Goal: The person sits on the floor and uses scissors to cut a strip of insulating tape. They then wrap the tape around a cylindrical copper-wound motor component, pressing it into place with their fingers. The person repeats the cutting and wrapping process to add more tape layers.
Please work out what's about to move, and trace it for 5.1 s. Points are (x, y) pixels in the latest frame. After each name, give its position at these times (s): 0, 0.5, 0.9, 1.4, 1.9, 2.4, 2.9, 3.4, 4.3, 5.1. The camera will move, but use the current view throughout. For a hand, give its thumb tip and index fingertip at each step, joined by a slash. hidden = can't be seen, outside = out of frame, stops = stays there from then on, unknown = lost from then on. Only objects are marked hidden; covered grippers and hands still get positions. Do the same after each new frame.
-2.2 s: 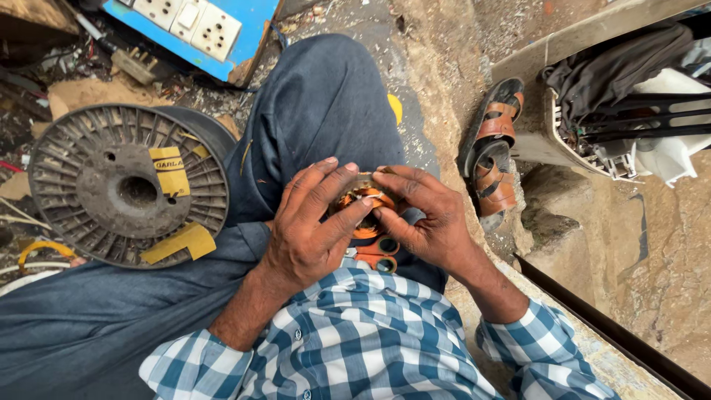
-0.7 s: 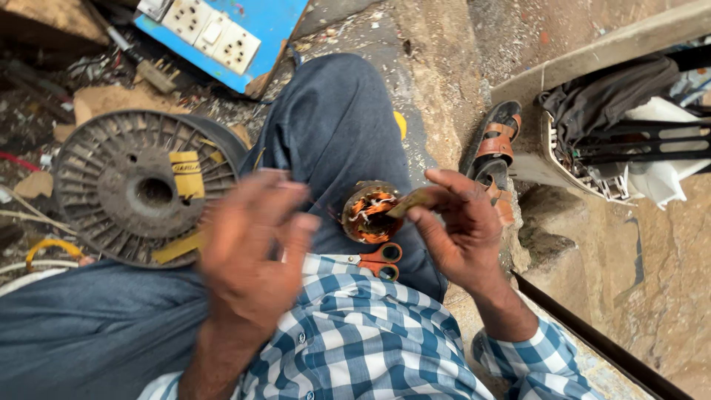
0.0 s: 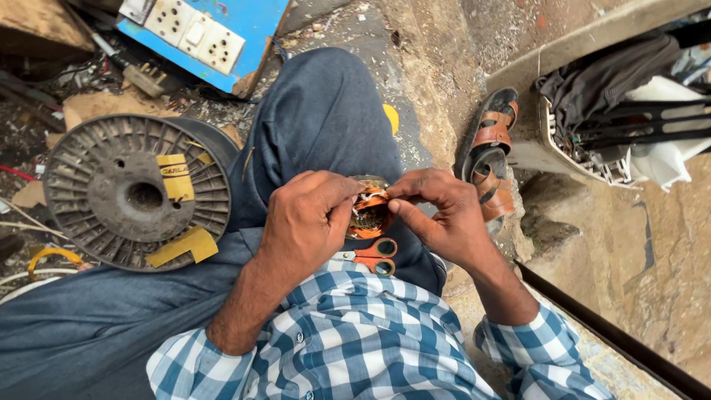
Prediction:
yellow insulating tape strip: (372, 191) (379, 193) (371, 187) (360, 180) (360, 183) (370, 181) (374, 193) hidden hidden hidden
left hand: (349, 194)/(354, 186) (359, 199)/(362, 192) (357, 199)/(362, 194) (341, 184)/(345, 178) (340, 189)/(345, 184) (346, 201)/(354, 193) (349, 233)/(353, 227) (361, 195)/(367, 184) (361, 202)/(367, 187) (366, 199)/(372, 187)
right hand: (394, 203)/(393, 193) (395, 200)/(390, 195) (395, 198)/(391, 194) (388, 196)/(378, 182) (396, 191)/(378, 176) (388, 182)/(389, 176) (391, 203)/(395, 190) (390, 213)/(396, 201) stops

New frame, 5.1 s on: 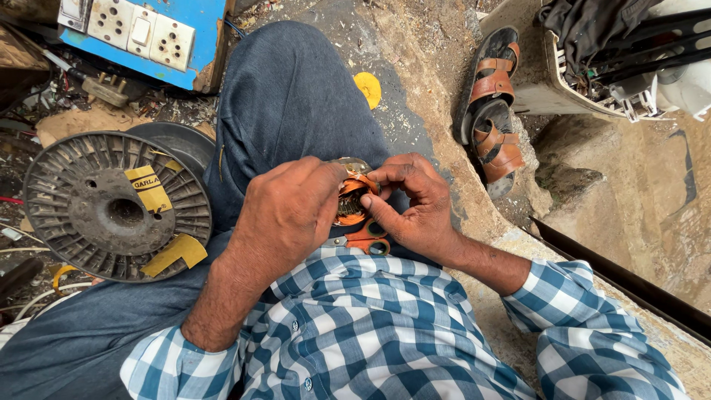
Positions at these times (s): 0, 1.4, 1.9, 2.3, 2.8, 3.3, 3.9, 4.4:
yellow insulating tape strip: hidden (357, 190) (363, 189) (364, 196) hidden hidden (353, 187) (357, 208)
left hand: (335, 188)/(339, 174) (343, 205)/(346, 184) (350, 203)/(350, 194) (342, 205)/(346, 195) (342, 202)/(344, 199) (346, 206)/(347, 201) (341, 184)/(351, 173) (349, 209)/(354, 193)
right hand: (368, 201)/(371, 179) (362, 203)/(365, 192) (364, 204)/(373, 184) (361, 209)/(373, 185) (367, 199)/(369, 185) (370, 201)/(370, 186) (363, 199)/(367, 189) (358, 220)/(366, 203)

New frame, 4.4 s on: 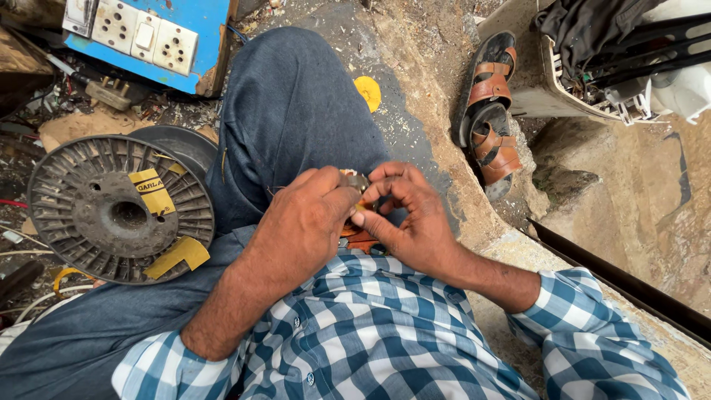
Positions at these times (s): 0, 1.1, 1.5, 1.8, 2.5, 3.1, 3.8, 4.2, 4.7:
copper-wound motor stator: (349, 200) (342, 212) (340, 216) (341, 214) (336, 176) (339, 152) (344, 149) (338, 168) (324, 175)
yellow insulating tape strip: (358, 209) (350, 234) (348, 242) (349, 242) (336, 167) hidden hidden hidden hidden
left hand: (350, 210)/(355, 194) (331, 241)/(343, 226) (328, 249)/(343, 233) (333, 243)/(342, 230) (319, 186)/(320, 169) (327, 143)/(325, 142) (344, 147)/(342, 139) (327, 166)/(332, 144) (301, 188)/(291, 173)
right hand: (359, 221)/(367, 204) (346, 253)/(363, 231) (343, 252)/(358, 235) (346, 248)/(357, 235) (349, 172)/(350, 159) (347, 143)/(350, 128) (356, 144)/(355, 132) (351, 161)/(353, 139) (380, 146)/(384, 138)

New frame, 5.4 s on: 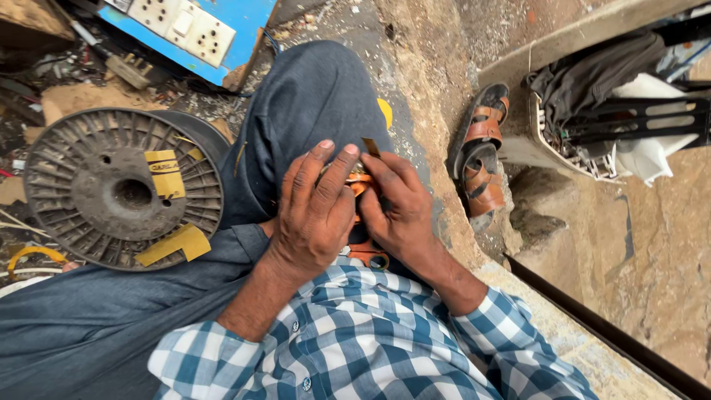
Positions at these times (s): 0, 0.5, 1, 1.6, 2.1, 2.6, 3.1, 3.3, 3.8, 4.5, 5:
copper-wound motor stator: (355, 197) (354, 185) (345, 170) (340, 169) (343, 169) (340, 168) (345, 168) (347, 167) (348, 167) (344, 170) (342, 171)
yellow insulating tape strip: (371, 148) (363, 131) (360, 120) (353, 118) (371, 120) (353, 150) (335, 152) (337, 155) (349, 162) stops
left hand: (353, 191)/(343, 193) (347, 185)/(338, 181) (342, 173)/(345, 160) (341, 171)/(348, 166) (317, 168)/(321, 150) (320, 163)/(327, 150) (324, 155)/(319, 149) (321, 159)/(318, 151) (331, 168)/(330, 158) (329, 185)/(332, 161) (343, 187)/(348, 165)
right hand: (368, 186)/(365, 155) (366, 175)/(361, 143) (359, 164)/(357, 130) (353, 164)/(351, 130) (364, 175)/(368, 131) (365, 178)/(374, 159) (355, 198)/(338, 175) (360, 192)/(338, 175) (350, 196)/(329, 178) (363, 177)/(366, 161) (361, 170)/(368, 148)

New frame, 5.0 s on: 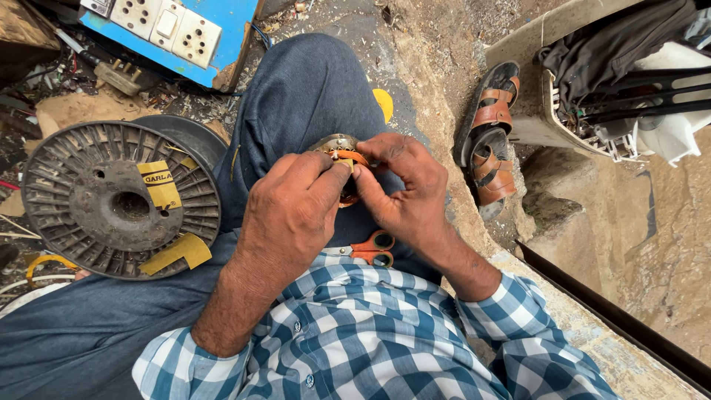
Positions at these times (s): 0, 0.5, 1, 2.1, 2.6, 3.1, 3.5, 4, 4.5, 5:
copper-wound motor stator: (339, 171) (338, 172) (338, 171) (346, 173) (339, 173) (338, 173) (339, 173) (342, 172) (343, 190) (337, 202)
yellow insulating tape strip: (344, 166) (338, 167) (329, 134) hidden (328, 127) hidden hidden hidden (348, 201) (343, 230)
left hand: (340, 188)/(344, 165) (325, 174)/(323, 161) (330, 162)/(330, 141) (337, 158)/(329, 162) (321, 157)/(329, 136) (332, 183)/(339, 164) (334, 190)/(341, 166) (344, 191)/(351, 169) (335, 204)/(342, 179) (329, 233)/(333, 215)
right hand: (358, 169)/(365, 146) (355, 165)/(358, 154) (357, 159)/(357, 152) (355, 158)/(362, 148) (356, 168)/(360, 144) (356, 163)/(360, 147) (355, 165)/(356, 150) (357, 162)/(360, 153) (351, 215)/(364, 193) (343, 243)/(357, 217)

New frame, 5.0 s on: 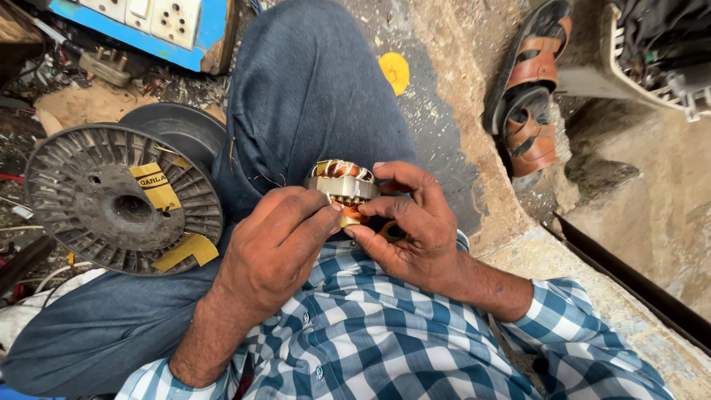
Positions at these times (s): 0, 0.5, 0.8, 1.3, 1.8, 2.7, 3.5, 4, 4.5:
copper-wound motor stator: (342, 191) (343, 192) (343, 188) (337, 169) (337, 168) (337, 186) (340, 182) (345, 181) (334, 189)
yellow insulating tape strip: (350, 221) (353, 223) (349, 219) (348, 183) (346, 170) (340, 219) (344, 209) (352, 207) (336, 217)
left hand: (334, 226)/(336, 208) (336, 228)/(344, 208) (339, 224)/(341, 203) (336, 200)/(337, 177) (325, 182)/(335, 164) (335, 216)/(334, 205) (341, 216)/(331, 195) (350, 219)/(341, 197) (335, 236)/(335, 218)
right hand: (352, 233)/(365, 206) (352, 237)/(368, 208) (353, 229)/(372, 205) (360, 187)/(363, 162) (361, 176)/(361, 158) (348, 228)/(360, 204) (350, 224)/(344, 194) (360, 214)/(374, 188) (344, 227)/(360, 207)

